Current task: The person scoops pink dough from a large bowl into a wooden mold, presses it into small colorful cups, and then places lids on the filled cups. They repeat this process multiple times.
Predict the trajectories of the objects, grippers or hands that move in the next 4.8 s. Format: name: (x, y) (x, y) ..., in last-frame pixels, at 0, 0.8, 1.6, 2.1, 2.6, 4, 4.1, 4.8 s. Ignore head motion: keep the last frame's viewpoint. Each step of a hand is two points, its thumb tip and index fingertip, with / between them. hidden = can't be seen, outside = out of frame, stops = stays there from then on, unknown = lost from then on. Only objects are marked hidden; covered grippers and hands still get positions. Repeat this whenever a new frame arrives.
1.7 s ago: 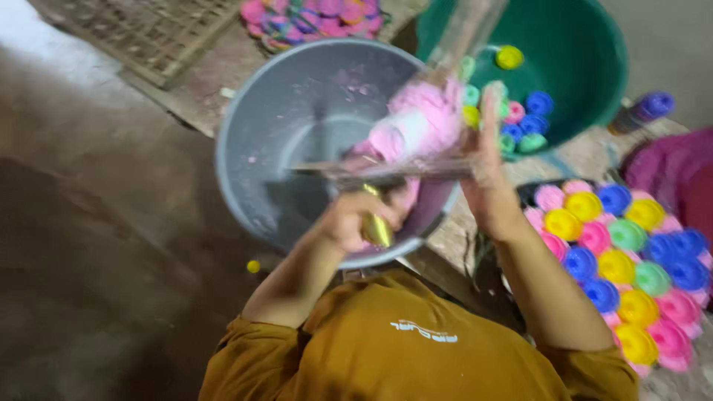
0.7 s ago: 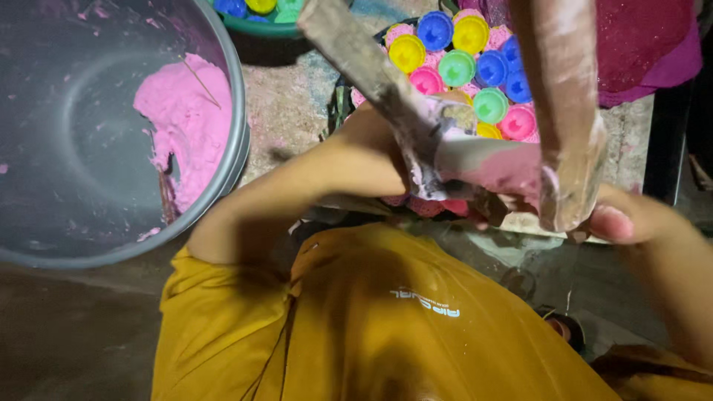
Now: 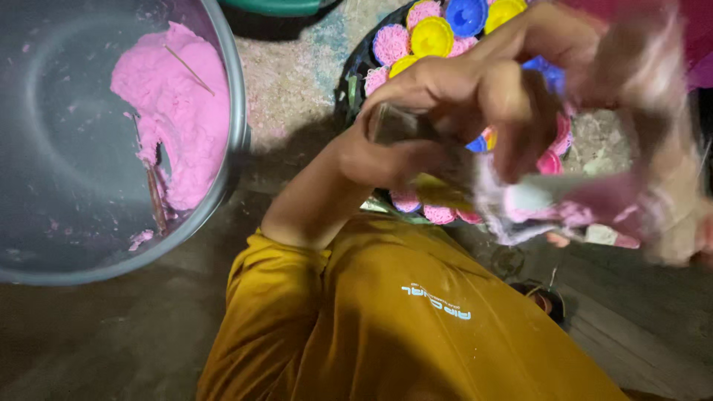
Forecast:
wooden dough press: (557, 195) (532, 179) (479, 143) (479, 136) (479, 140) (516, 207) (511, 205) (469, 183)
left hand: (427, 168)/(570, 73) (396, 108)/(480, 30) (361, 45)/(398, 20) (370, 39)/(405, 25) (368, 22)/(405, 29) (415, 83)/(462, 86) (418, 83)/(445, 89) (380, 69)/(395, 88)
right hand: (662, 221)/(606, 224) (635, 208)/(575, 222) (557, 186)/(528, 218) (549, 178)/(510, 211) (547, 181)/(508, 213) (579, 223)/(519, 242) (582, 226)/(534, 250) (511, 225)/(500, 240)

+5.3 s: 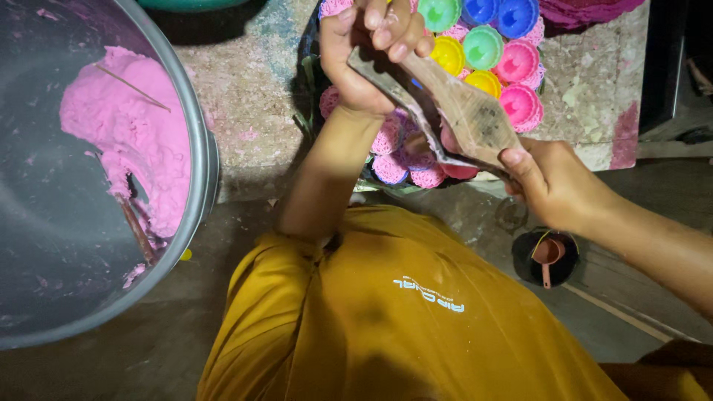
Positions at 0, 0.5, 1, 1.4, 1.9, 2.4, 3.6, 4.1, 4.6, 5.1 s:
wooden dough press: (459, 120) (470, 120) (488, 108) (540, 82) (340, 322) (160, 322) (70, 226) (65, 216) outside (54, 183)
wooden dough spatula: (136, 229) (136, 229) (136, 229) (136, 229) (136, 229) (136, 229) (156, 188) (189, 191) (137, 205) (42, 186)
left hand: (351, 14)/(369, 32) (366, 5)/(383, 24) (406, 105)/(422, 66) (390, 158)/(410, 121) (341, 299)/(364, 273) (185, 344)/(189, 313) (122, 226)/(93, 221) (121, 221)/(79, 216) (54, 231)/outside (110, 201)/outside
right hand: (508, 149)/(504, 176) (526, 143)/(522, 176) (546, 147)/(523, 160) (600, 137)/(535, 126) (404, 326)/(369, 228) (272, 300)/(279, 250) (179, 166)/(171, 173) (226, 166)/(204, 165) (182, 181)/(174, 169) (124, 182)/(122, 172)

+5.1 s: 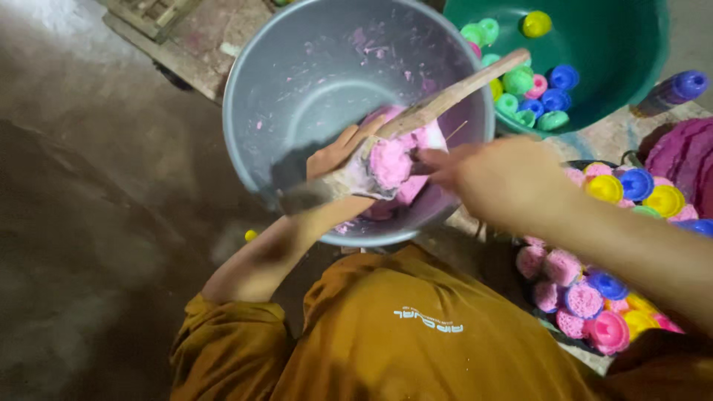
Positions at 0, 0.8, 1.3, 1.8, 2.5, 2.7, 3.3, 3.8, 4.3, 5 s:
wooden dough press: (379, 158) (347, 150) (331, 141) (345, 159) (314, 125) (340, 128) (316, 88) (319, 77) (405, 97) (646, 351)
wooden dough spatula: (414, 163) (401, 161) (403, 175) (398, 184) (407, 144) (401, 138) (341, 91) (359, 115) (421, 184) (421, 184)
left hand: (389, 187)/(377, 120) (370, 167)/(365, 127) (348, 170)/(339, 126) (353, 173)/(350, 140) (335, 152)/(314, 95) (344, 153)/(325, 104) (335, 125)/(306, 82) (329, 95)/(269, 49) (384, 152)/(392, 142) (603, 352)/(601, 308)
right hand: (443, 189)/(436, 183) (490, 180)/(454, 151) (526, 230)/(470, 161) (463, 205)/(428, 161) (518, 183)/(475, 131) (510, 182)/(469, 116) (413, 139)/(390, 93) (401, 146)/(387, 118) (489, 165)/(556, 65) outside

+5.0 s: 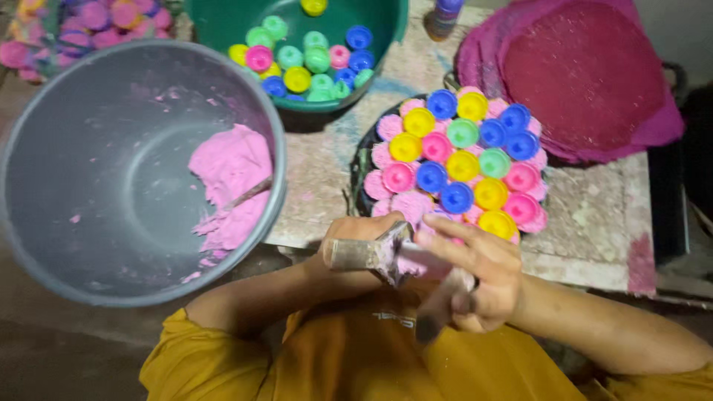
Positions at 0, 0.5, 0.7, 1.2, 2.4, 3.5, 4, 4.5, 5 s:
wooden dough press: (414, 258) (478, 216) (560, 202) (570, 183) (496, 210) (464, 190) (462, 188) (475, 196) (509, 183)
left hand: (408, 272)/(399, 234) (399, 210)/(400, 161) (358, 197)/(334, 162) (360, 163)/(361, 133) (389, 137)/(416, 108) (385, 112)/(406, 113) (378, 106)/(408, 116) (398, 118)/(431, 124) (420, 213)/(416, 174)
right hand: (449, 291)/(438, 287) (529, 303)/(487, 238) (551, 294)/(534, 212) (550, 270)/(535, 214) (601, 239)/(574, 270) (524, 222)/(511, 256) (516, 216)/(506, 258) (526, 227)/(497, 242) (571, 224)/(521, 221)

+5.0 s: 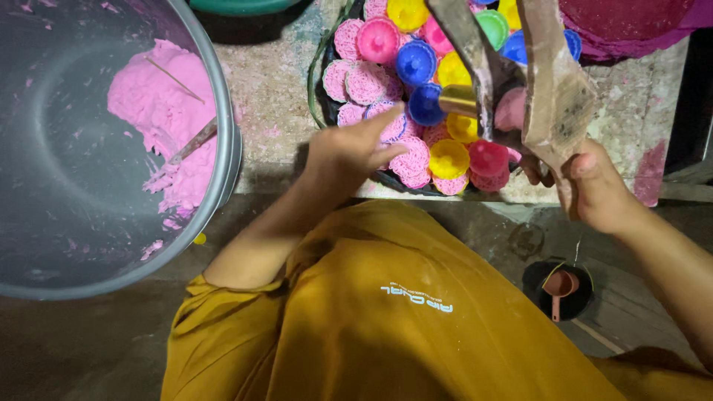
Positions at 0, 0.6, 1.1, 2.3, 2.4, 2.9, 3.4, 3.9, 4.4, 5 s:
wooden dough press: (518, 106) (472, 73) (455, 67) (486, 42) (483, 51) (523, 17) (271, 278) (172, 376) outside (46, 219)
wooden dough spatula: (192, 145) (192, 145) (192, 145) (192, 145) (192, 145) (192, 145) (192, 145) (192, 145) (179, 144) (164, 144)
left hand: (406, 152)/(399, 101) outside outside outside outside (400, 111)/(415, 50) (348, 254)/(370, 230) (155, 350)/(160, 332) (135, 261)/(132, 241) (82, 228)/(69, 216)
right hand: (592, 163)/(526, 150) (531, 92)/(531, 147) (504, 90)/(509, 135) (543, 67)/(544, 111) (540, 77)/(537, 119) (571, 61)/(544, 94) (362, 240)/(345, 187) (207, 370)/(239, 314) outside (185, 130)/(170, 126)

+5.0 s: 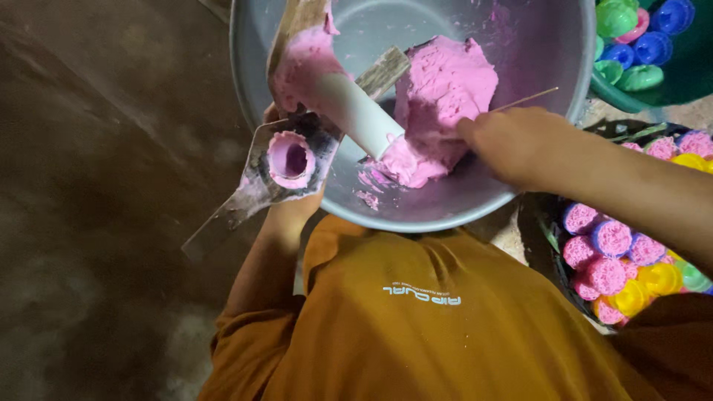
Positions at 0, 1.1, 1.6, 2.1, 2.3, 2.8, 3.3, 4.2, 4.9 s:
wooden dough press: (306, 123) (323, 110) (319, 97) (408, 141) (440, 128) (413, 130) (390, 107) (395, 93) (336, 40)
wooden dough spatula: (440, 137) (419, 191) (392, 172) (508, 150) (479, 148) (481, 162) (495, 126) (464, 140) (381, 140)
left hand: (327, 151)/(318, 132) (334, 141)/(317, 117) (334, 132)/(313, 101) (418, 151)/(412, 80) (472, 166)/(479, 106) (442, 150)/(446, 87) (400, 114)/(393, 35) (410, 110)/(400, 21) (353, 74)/(318, 14)
right hand: (487, 150)/(463, 132) (471, 203)/(445, 183) (443, 183)/(425, 177) (577, 167)/(550, 148) (531, 184)/(517, 163) (577, 221)/(556, 188) (669, 219)/(640, 152) (557, 202)/(532, 153) (443, 181)/(429, 149)

